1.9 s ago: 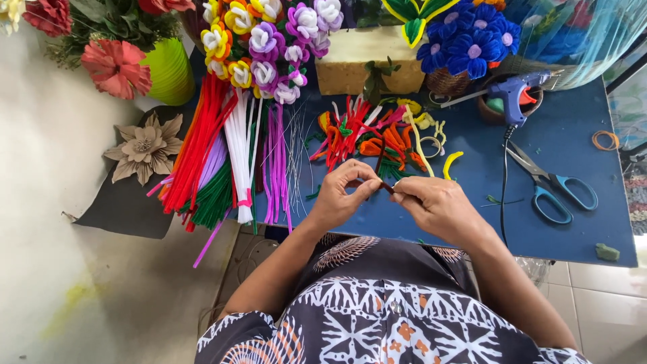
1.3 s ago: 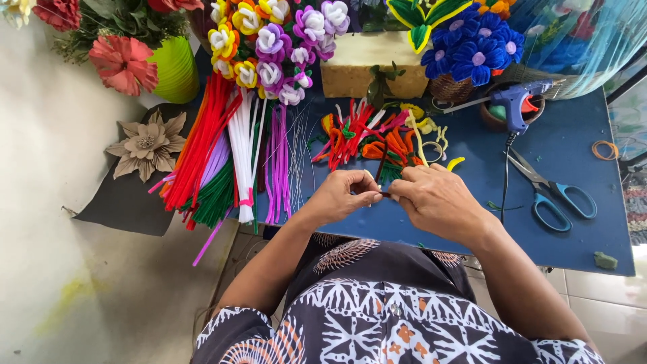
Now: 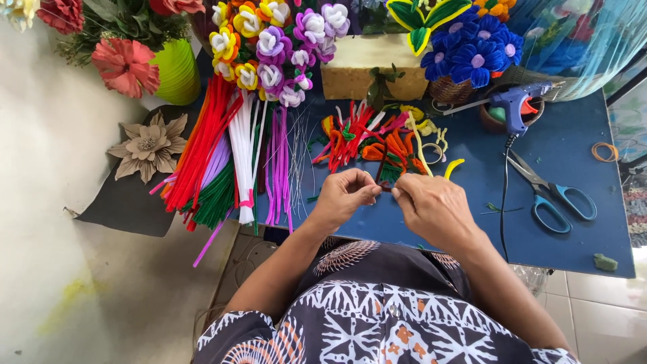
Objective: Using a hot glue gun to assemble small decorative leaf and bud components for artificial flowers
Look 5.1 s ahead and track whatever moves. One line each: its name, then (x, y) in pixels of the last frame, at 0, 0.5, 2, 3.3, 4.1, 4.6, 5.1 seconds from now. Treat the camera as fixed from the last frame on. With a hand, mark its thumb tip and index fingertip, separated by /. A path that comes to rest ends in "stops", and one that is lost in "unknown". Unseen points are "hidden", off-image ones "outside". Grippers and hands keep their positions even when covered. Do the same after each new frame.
left hand: (381, 188)/(375, 187) (380, 185)/(378, 185) (378, 183)/(376, 180) (375, 170)/(377, 173) (378, 172)/(381, 177) (378, 179)/(378, 179) (379, 187)/(381, 191)
right hand: (396, 193)/(403, 197) (398, 193)/(403, 200) (384, 178)/(388, 186) (385, 181)/(389, 193) (385, 180)/(388, 193) (385, 189)/(386, 198) (384, 190)/(389, 199)

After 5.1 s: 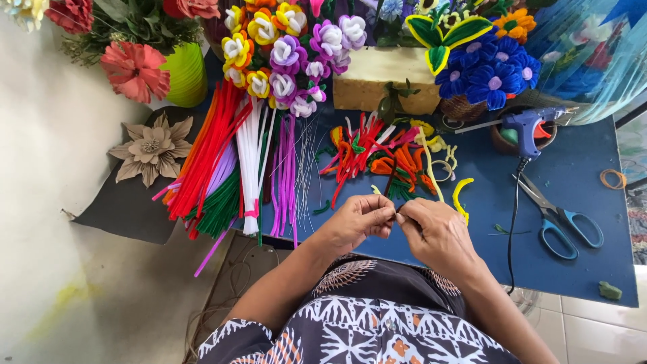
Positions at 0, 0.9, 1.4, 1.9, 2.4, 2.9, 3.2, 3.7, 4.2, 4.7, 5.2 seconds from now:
short brown pipe cleaner piece: (395, 216) (393, 221) (380, 231) (442, 201) (426, 206) (421, 206) (417, 210) (413, 190) (402, 159) (397, 181) (399, 191)
small pale yellow pipe cleaner flower: (376, 190) (376, 190) (376, 190) (376, 190) (388, 207) (371, 211) (388, 220) (384, 189) (357, 157) (384, 191) (389, 198)
long brown pipe cleaner: (390, 182) (390, 182) (390, 182) (390, 182) (390, 182) (390, 182) (396, 204) (398, 224) (401, 266) stops
left hand: (393, 210)/(394, 213) (390, 222)/(392, 215) (379, 230)/(381, 228) (387, 206)/(389, 196) (378, 208)/(385, 195) (359, 210)/(357, 216) (383, 224)/(387, 225) (388, 194)/(393, 189) (361, 161)/(369, 160) (385, 194)/(392, 179) (385, 194)/(395, 178)
right hand: (399, 214)/(404, 224) (394, 231)/(392, 235) (381, 237)/(381, 245) (445, 208)/(434, 204) (430, 212)/(417, 206) (426, 214)/(413, 209) (423, 215)/(411, 212) (418, 193)/(411, 190) (410, 163)/(401, 160) (401, 185)/(396, 187) (403, 193)/(400, 196)

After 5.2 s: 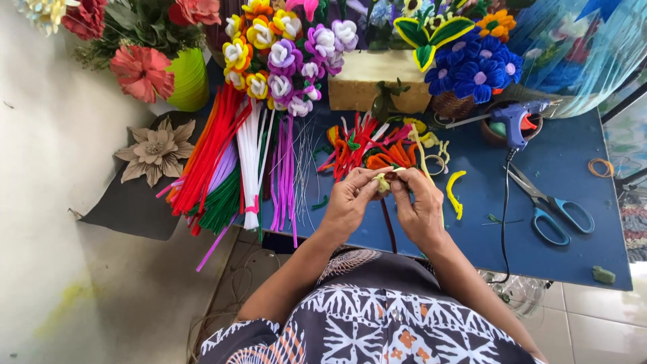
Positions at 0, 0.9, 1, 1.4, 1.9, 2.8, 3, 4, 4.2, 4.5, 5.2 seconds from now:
short brown pipe cleaner piece: (391, 176) (388, 187) (389, 185) (384, 189) (385, 189) (386, 188) (385, 189) hidden hidden hidden hidden
small pale yellow pipe cleaner flower: (382, 183) (379, 191) (381, 187) (385, 185) (387, 192) (386, 191) (385, 191) (398, 180) (395, 179) (400, 175) (411, 170)
left hand: (378, 180)/(387, 165) (380, 184)/(390, 174) (382, 185)/(390, 172) (385, 193)/(388, 176) (385, 193)/(386, 185) (385, 190)/(389, 180) (384, 190)/(390, 179) (397, 182)/(400, 172) (394, 180)/(395, 169) (394, 180)/(396, 171) (400, 172)/(402, 160)
right hand: (396, 177)/(392, 181) (392, 190)/(386, 194) (392, 187)/(388, 191) (393, 189)/(389, 193) (393, 195)/(398, 203) (398, 190)/(406, 197) (396, 187)/(402, 196) (408, 169)/(410, 177) (405, 170)/(406, 174) (409, 174)/(395, 163) (424, 169)/(416, 160)

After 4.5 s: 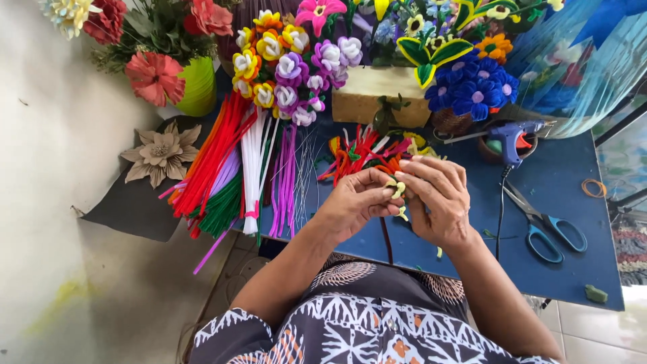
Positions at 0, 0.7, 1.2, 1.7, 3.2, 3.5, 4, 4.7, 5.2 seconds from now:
small pale yellow pipe cleaner flower: (397, 189) (408, 184) (403, 192) (401, 188) (395, 203) (399, 206) (403, 215) (399, 203) (403, 205)
left hand: (392, 194)/(394, 185) (398, 186)/(400, 176) (396, 194)/(401, 188) (396, 192)/(399, 177) (391, 195)/(393, 191) (397, 199)/(397, 194) (401, 211)/(401, 206) (396, 198)/(399, 192) (403, 199)/(402, 195)
right hand: (406, 189)/(393, 177) (421, 184)/(413, 176) (404, 184)/(408, 193) (415, 180)/(404, 178) (415, 201)/(416, 196) (424, 200)/(422, 203) (422, 204)/(426, 209) (410, 205)/(403, 191) (409, 191)/(409, 200)

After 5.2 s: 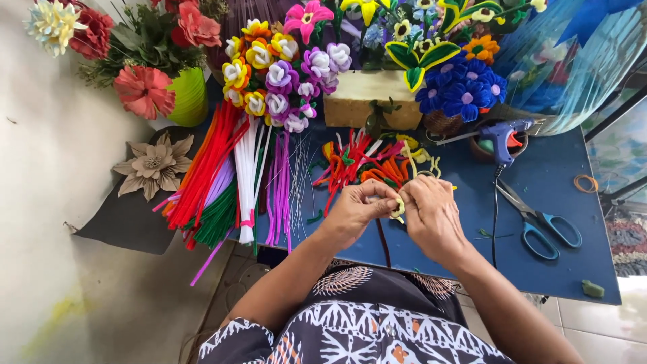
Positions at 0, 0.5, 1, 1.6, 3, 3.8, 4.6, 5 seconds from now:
small pale yellow pipe cleaner flower: (397, 207) (393, 202) (395, 205) (395, 205) (398, 206) (399, 204) (406, 195) (451, 178)
left hand: (397, 201)/(396, 197) (387, 197)/(390, 192) (391, 201)/(393, 196) (389, 201)/(391, 197) (393, 201)/(393, 196) (394, 199)/(395, 196) (415, 202)/(417, 188) (409, 210)/(408, 188)
right hand: (402, 193)/(403, 202) (410, 210)/(405, 189) (407, 216)/(405, 209) (412, 213)/(419, 194) (407, 216)/(413, 207) (411, 207)/(404, 195) (409, 204)/(406, 212) (446, 187)/(434, 198)

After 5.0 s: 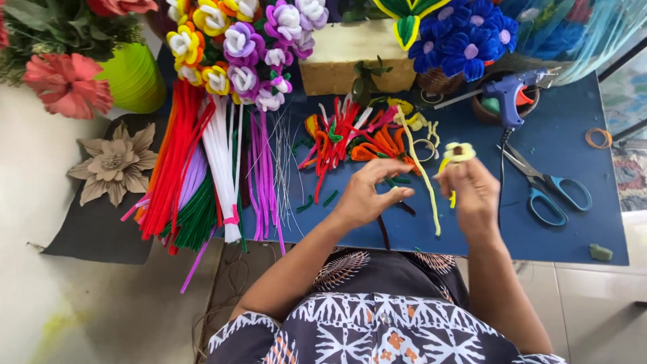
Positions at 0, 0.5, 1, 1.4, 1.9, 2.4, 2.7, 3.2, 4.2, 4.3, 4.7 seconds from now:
blue hot glue gun: (511, 91) (511, 91) (511, 91) (511, 91) (511, 91) (511, 91) (514, 86) (538, 91) (483, 158) stops
long pale yellow pipe cleaner: (424, 173) (424, 173) (424, 173) (423, 158) (469, 146) (464, 126) (420, 103) (404, 93) (431, 89) (425, 94) (424, 103)
small pale yellow pipe cleaner flower: (458, 153) (453, 188) (419, 190) stops
left hand: (411, 196)/(409, 170) (405, 197)/(401, 194) (404, 193)/(398, 189) (401, 190)/(399, 183) (423, 189)/(424, 184) (433, 185)/(430, 190) (421, 164)/(423, 160) (415, 147)/(418, 144) (442, 163)/(447, 155) (441, 164)/(446, 156) (436, 156)/(443, 149)
right hand: (453, 166)/(439, 179) (449, 200)/(449, 200) (429, 195)/(432, 197) (429, 172)/(432, 172) (438, 166)/(437, 167) (514, 116)/(520, 121) (507, 101)/(532, 113) (542, 112)/(533, 117) (479, 184)/(469, 160) (475, 185)/(462, 160) (473, 182)/(463, 163)

